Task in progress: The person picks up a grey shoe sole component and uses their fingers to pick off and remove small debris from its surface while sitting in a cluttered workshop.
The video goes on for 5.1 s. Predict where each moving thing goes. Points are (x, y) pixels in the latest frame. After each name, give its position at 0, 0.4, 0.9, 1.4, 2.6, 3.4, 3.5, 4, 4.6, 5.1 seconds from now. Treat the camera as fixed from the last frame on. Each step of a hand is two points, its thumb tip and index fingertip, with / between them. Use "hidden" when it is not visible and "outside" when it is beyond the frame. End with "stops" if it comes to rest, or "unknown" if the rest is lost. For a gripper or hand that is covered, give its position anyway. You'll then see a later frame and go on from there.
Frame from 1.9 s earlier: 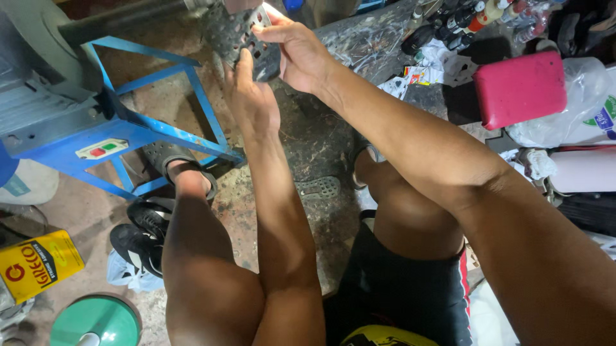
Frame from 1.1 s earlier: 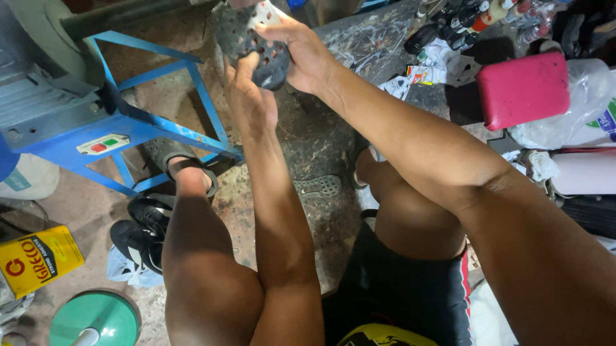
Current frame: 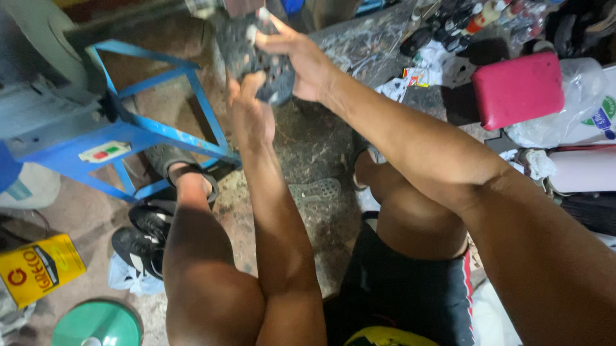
grey perforated shoe sole: (252, 48) (237, 45) (238, 33) (250, 39) (261, 70) (247, 45) (246, 42) (246, 38) (252, 39) (258, 61)
left hand: (260, 75)/(245, 47) (239, 58)/(240, 39) (230, 41)/(232, 23) (239, 59)/(241, 39) (246, 71)/(229, 46) (232, 44)/(209, 21) (231, 43)/(206, 22) (227, 37)/(219, 16) (237, 45)/(237, 27) (231, 51)/(235, 28)
right hand: (260, 40)/(247, 14) (261, 53)/(248, 31) (256, 31)/(247, 13) (270, 40)/(254, 16) (268, 67)/(259, 53) (255, 44)/(244, 30) (251, 43)/(242, 30) (251, 32)/(252, 23) (261, 41)/(249, 20) (266, 63)/(248, 36)

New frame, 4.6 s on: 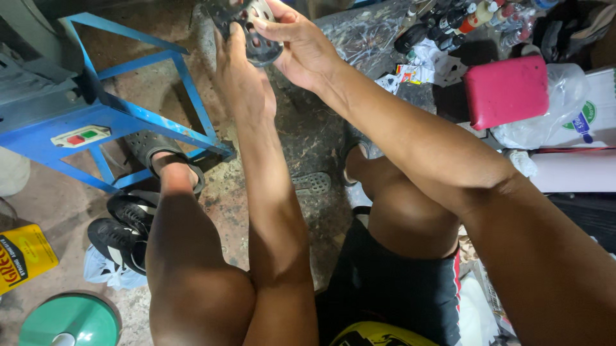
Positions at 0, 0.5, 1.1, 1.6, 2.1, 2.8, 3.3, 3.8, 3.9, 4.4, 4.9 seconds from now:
grey perforated shoe sole: (248, 23) (254, 47) (254, 34) (250, 30) (256, 51) (259, 34) (257, 58) (269, 44) (266, 42) (257, 42) (256, 49)
left hand: (232, 29)/(233, 9) (226, 35)/(230, 9) (220, 20)/(235, 11) (214, 17)/(232, 7) (223, 33)/(231, 12) (224, 18)/outside (235, 42)/(242, 21) (241, 16)/(262, 15) (238, 11)/(259, 12) (228, 26)/outside (231, 32)/(231, 10)
right hand: (259, 26)/(247, 2) (264, 50)/(245, 19) (258, 26)/(247, 11) (255, 17)/(249, 13) (269, 61)/(250, 31) (263, 19)/(252, 3) (267, 56)/(252, 33) (271, 10)/(265, 7) (267, 3)/(265, 5) (252, 18)/(251, 13) (250, 24)/(248, 23)

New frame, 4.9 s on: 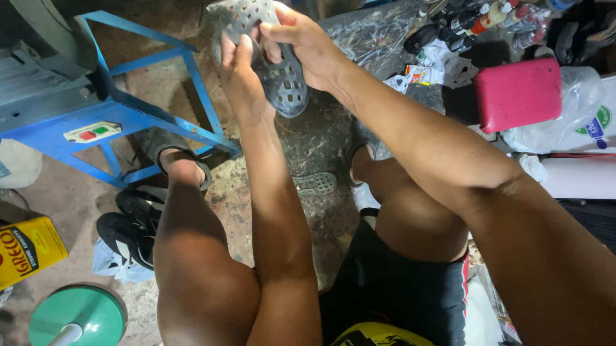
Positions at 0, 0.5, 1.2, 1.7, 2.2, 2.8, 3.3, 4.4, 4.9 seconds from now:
left hand: (243, 37)/(244, 16) (241, 38)/(235, 10) (237, 25)/(231, 5) (237, 27)/(244, 15) (237, 26)/(243, 14) (235, 35)/(238, 23) (235, 40)/(242, 28) (229, 29)/(230, 12) (233, 44)/(240, 36)
right hand: (262, 30)/(260, 28) (263, 29)/(260, 23) (263, 24)/(258, 22) (263, 26)/(265, 31) (265, 22)/(267, 29) (269, 26)/(260, 18) (266, 31)/(260, 27) (259, 19)/(258, 12) (265, 34)/(265, 29)

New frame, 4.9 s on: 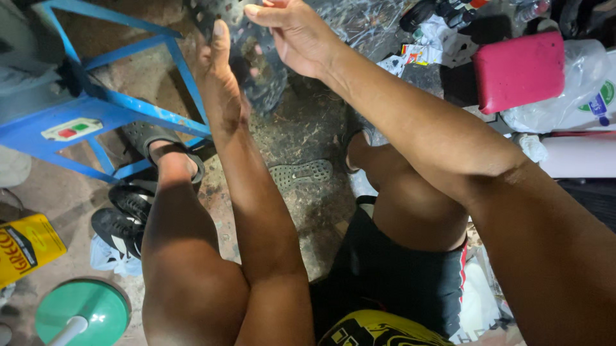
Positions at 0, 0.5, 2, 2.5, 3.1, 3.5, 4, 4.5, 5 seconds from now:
left hand: (216, 27)/(224, 18) (213, 19)/outside (210, 31)/(189, 4) (216, 27)/outside (226, 43)/(211, 6) (220, 35)/outside (216, 35)/(195, 5) (231, 32)/outside (221, 8)/outside
right hand: (250, 15)/(250, 9) (242, 1)/outside (246, 17)/(241, 0) (245, 1)/(237, 3) (263, 17)/(253, 10) outside/(251, 3) (250, 42)/(240, 24) (249, 28)/(248, 17) (242, 1)/outside

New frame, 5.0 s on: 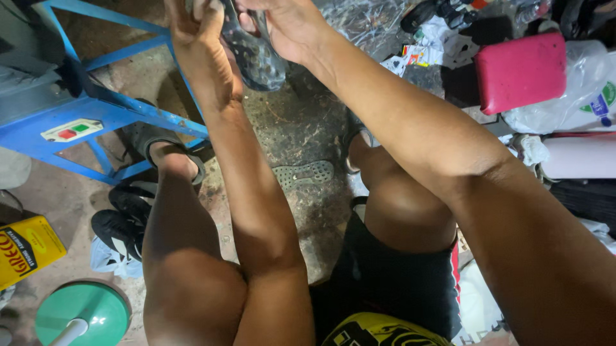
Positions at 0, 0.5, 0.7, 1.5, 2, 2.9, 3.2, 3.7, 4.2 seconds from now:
grey perforated shoe sole: (250, 38) (252, 40) (254, 43) (252, 38) (269, 40) (260, 34) (265, 43) (259, 30) (254, 29)
left hand: (222, 6)/outside (232, 23)/outside (232, 23)/outside (240, 41)/outside (241, 2)/outside (230, 7)/outside (243, 20)/outside (252, 47)/outside (234, 8)/outside
right hand: outside (250, 13)/(249, 9) (250, 3)/(246, 7) (263, 8)/(259, 10) outside/(263, 7) outside/(250, 4) (259, 9)/(259, 16) (264, 25)/(256, 9) (253, 1)/outside

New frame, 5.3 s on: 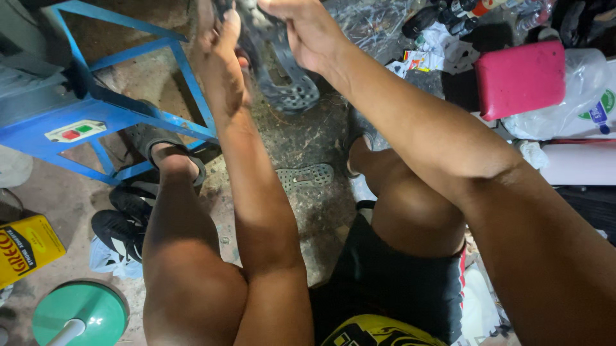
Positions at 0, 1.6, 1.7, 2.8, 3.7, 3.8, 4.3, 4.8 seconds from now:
grey perforated shoe sole: (269, 48) (293, 66) (291, 65) (237, 11) (240, 8) (239, 6) (243, 8) (247, 20)
left hand: (231, 20)/outside (273, 65)/(286, 59) (269, 62)/(280, 56) (236, 20)/outside (231, 12)/outside (234, 14)/outside (234, 27)/(217, 1) (248, 35)/(233, 8)
right hand: (264, 7)/outside (310, 8)/(305, 20) (305, 12)/(301, 28) (259, 5)/(252, 1) (258, 8)/outside (260, 8)/outside (257, 28)/(248, 4) (270, 28)/(258, 12)

